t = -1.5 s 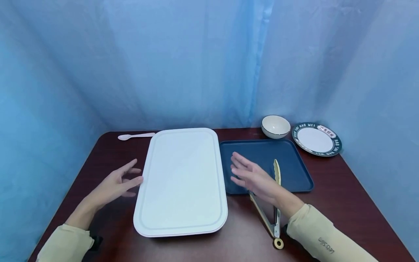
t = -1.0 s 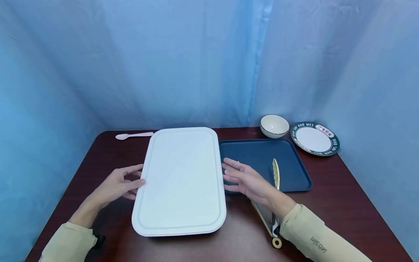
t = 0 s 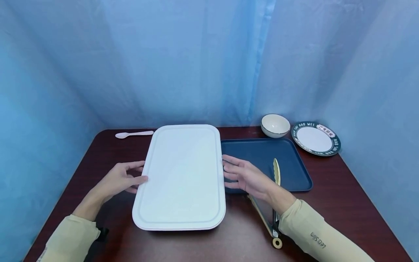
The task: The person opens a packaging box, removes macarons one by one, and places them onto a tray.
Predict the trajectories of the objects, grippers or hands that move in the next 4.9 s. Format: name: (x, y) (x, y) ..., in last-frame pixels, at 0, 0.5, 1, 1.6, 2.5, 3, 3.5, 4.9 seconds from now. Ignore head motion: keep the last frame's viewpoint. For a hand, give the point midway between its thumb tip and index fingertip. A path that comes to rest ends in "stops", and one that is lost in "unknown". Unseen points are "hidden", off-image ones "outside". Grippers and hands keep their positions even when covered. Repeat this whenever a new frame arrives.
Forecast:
white plastic box lid: (182, 174) (182, 173) (181, 174) (180, 176) (181, 175) (179, 171) (170, 168) (150, 168)
left hand: (153, 170) (151, 171) (151, 171) (149, 173) (147, 171) (145, 169) (138, 169) (130, 216)
right hand: (226, 160) (225, 158) (223, 160) (229, 163) (230, 164) (231, 157) (214, 150) (175, 146)

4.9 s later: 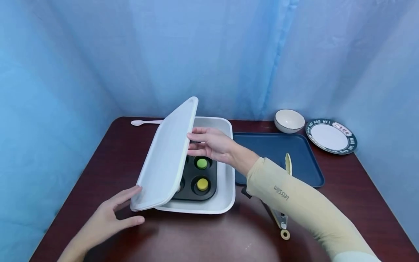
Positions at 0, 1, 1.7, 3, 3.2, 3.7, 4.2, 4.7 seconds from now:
white plastic box lid: (166, 155) (124, 146) (113, 163) (120, 167) stops
left hand: (146, 199) (118, 194) (91, 196) (95, 199) (103, 173) (152, 151) (161, 156) (161, 162)
right hand: (191, 135) (132, 140) (143, 158) (155, 156) (167, 144) (263, 155) (284, 196) (275, 196)

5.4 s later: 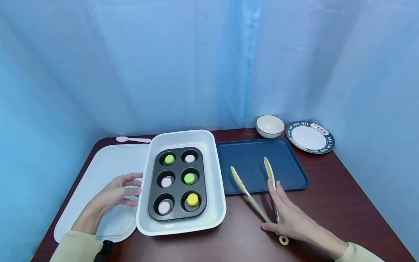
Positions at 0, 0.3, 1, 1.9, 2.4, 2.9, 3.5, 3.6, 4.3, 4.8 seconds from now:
metal tongs with yellow tips: (263, 202) (263, 202) (266, 198) (268, 199) (266, 196) (271, 184) (229, 186) (225, 188) (211, 186) (209, 188)
right hand: (266, 200) (270, 201) (282, 202) (284, 199) (281, 197) (284, 185) (246, 182) (242, 184) (226, 187) (224, 191)

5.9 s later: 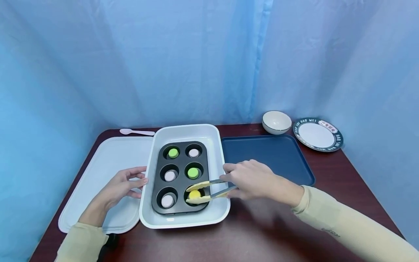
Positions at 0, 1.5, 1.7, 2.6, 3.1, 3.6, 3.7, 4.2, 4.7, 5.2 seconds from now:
metal tongs with yellow tips: (213, 188) (261, 146) (260, 146) (253, 147) (253, 148) (253, 149) (255, 147) (241, 150) (223, 165) (215, 165)
yellow macaron: (194, 195) (237, 141) (238, 142) (234, 143) stops
right hand: (227, 189) (273, 150) (271, 150) (264, 149) (264, 152) (265, 152) (267, 150) (254, 153) (235, 166) (227, 166)

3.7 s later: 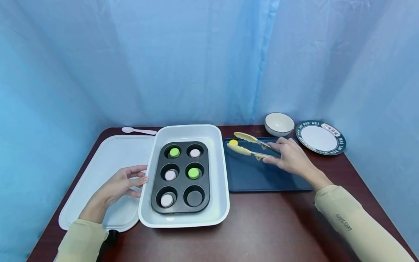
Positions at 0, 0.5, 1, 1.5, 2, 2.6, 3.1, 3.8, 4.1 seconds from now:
metal tongs with yellow tips: (257, 148) (242, 151) (224, 166) (216, 165) (213, 166) (211, 166) (211, 166) (212, 167) hidden
right hand: (269, 152) (256, 154) (237, 167) (228, 166) (225, 167) stops

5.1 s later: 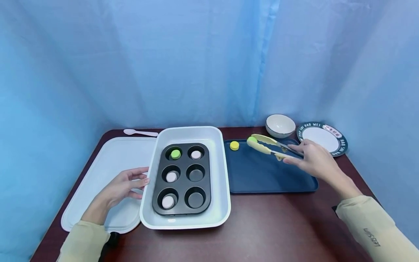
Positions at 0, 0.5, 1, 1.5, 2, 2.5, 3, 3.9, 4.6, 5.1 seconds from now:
metal tongs with yellow tips: (277, 149) (279, 152) (282, 154) (282, 154) (281, 155) (277, 153) (253, 151) (224, 148) (216, 149) (214, 149)
green macaron: (252, 140) (256, 144) (260, 146) (259, 146) (259, 147) (259, 147) (259, 147) hidden hidden hidden
right hand: (288, 153) (291, 156) (294, 158) (294, 158) (293, 159) (289, 157) (265, 154) (237, 150) (227, 149) (224, 150)

